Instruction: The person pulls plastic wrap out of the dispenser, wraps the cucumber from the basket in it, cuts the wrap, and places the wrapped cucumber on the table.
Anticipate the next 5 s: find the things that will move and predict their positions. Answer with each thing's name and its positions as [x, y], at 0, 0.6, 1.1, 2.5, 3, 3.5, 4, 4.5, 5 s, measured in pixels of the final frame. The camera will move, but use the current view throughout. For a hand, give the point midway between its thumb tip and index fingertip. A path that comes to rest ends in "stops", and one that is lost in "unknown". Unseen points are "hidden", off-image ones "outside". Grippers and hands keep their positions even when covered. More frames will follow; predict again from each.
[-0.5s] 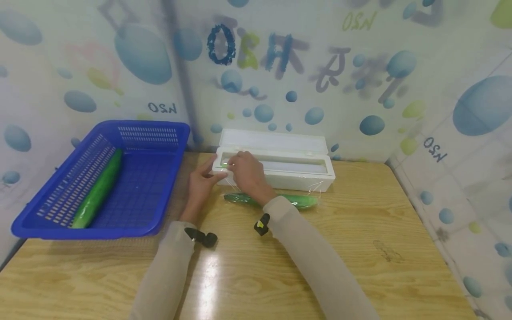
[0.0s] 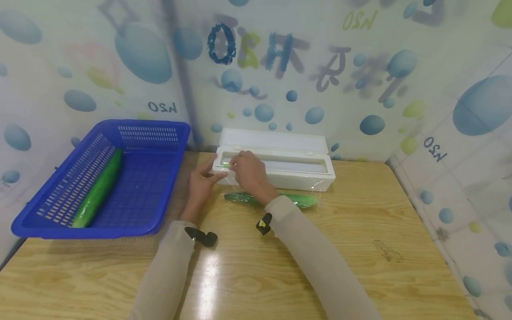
green cutter slider: [226, 165] [228, 165] [234, 166] [248, 167] [256, 168] [264, 168] [270, 169] [274, 170] [275, 170]
right hand: [227, 166] [230, 166] [235, 166] [247, 167] [256, 168] [264, 168] [269, 169] [273, 170] [274, 170]

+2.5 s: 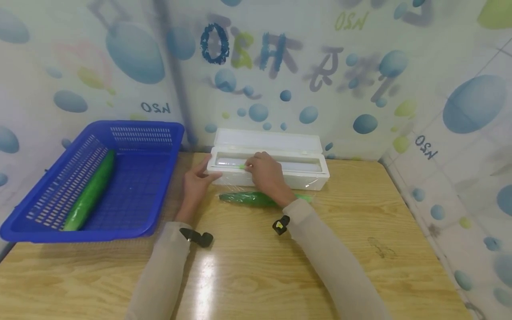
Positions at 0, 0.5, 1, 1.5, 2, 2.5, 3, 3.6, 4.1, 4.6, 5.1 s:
green cutter slider: [242, 167] [251, 168] [259, 168] [265, 169] [269, 169] [270, 169] [273, 170] [288, 170] [296, 171] [301, 171] [312, 171]
right hand: [241, 167] [250, 168] [259, 168] [264, 168] [268, 169] [269, 170] [271, 169] [286, 170] [295, 170] [300, 171] [313, 172]

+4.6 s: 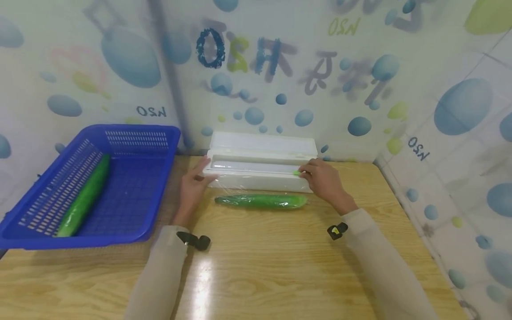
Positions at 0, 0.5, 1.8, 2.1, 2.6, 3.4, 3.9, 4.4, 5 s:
plastic-wrapped cucumber: [261, 202] [261, 202] [261, 202] [261, 202] [261, 202] [262, 201] [261, 204] [259, 224] [259, 227]
green cutter slider: [297, 173] [308, 173] [316, 175] [320, 175] stops
left hand: [208, 167] [208, 167] [207, 168] [209, 167] [208, 167] [205, 164] [204, 165] [202, 182] [214, 200]
right hand: [296, 173] [309, 173] [315, 174] [319, 175] [311, 190] [291, 205] [289, 208] [291, 228] [293, 231]

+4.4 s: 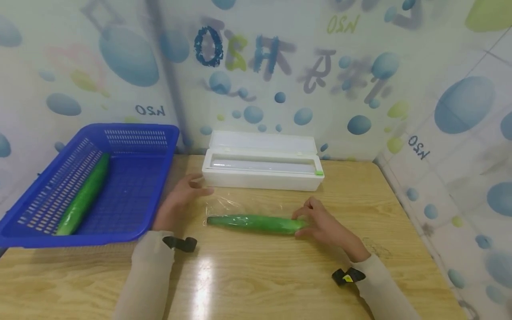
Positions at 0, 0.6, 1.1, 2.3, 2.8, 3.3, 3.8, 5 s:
left hand: [201, 181] [212, 199] [213, 227] [213, 222] [211, 219] [210, 217] [211, 215] [213, 213]

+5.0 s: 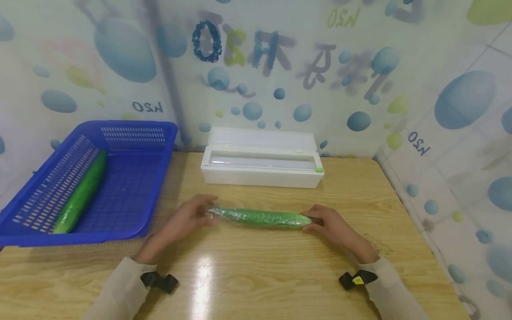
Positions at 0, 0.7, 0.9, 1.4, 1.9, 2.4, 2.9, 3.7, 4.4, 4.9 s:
left hand: [212, 211] [215, 216] [215, 217] [216, 206] [209, 208] [215, 201] [217, 203] [219, 213] [218, 209] [215, 211]
right hand: [296, 223] [295, 223] [295, 221] [295, 215] [294, 208] [298, 214] [292, 214] [299, 218] [291, 210] [293, 211]

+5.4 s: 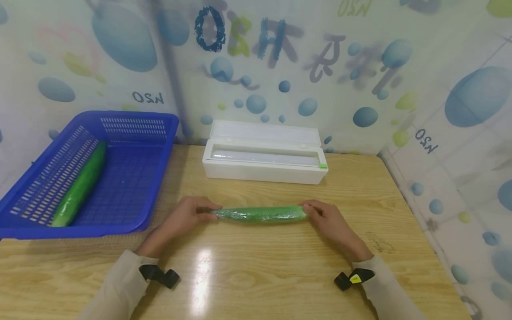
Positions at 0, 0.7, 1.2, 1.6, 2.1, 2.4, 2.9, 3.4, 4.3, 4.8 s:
plastic-wrapped cucumber: [260, 214] [261, 211] [264, 203] [267, 205] [277, 205] [288, 201] [311, 201] [327, 194] [348, 193] [348, 191]
left hand: [215, 214] [215, 208] [213, 206] [217, 214] [227, 219] [240, 219] [273, 224] [305, 225] [277, 208] [213, 165]
right hand: [297, 206] [298, 208] [303, 201] [307, 202] [317, 202] [323, 197] [339, 193] [327, 191] [346, 195] [347, 195]

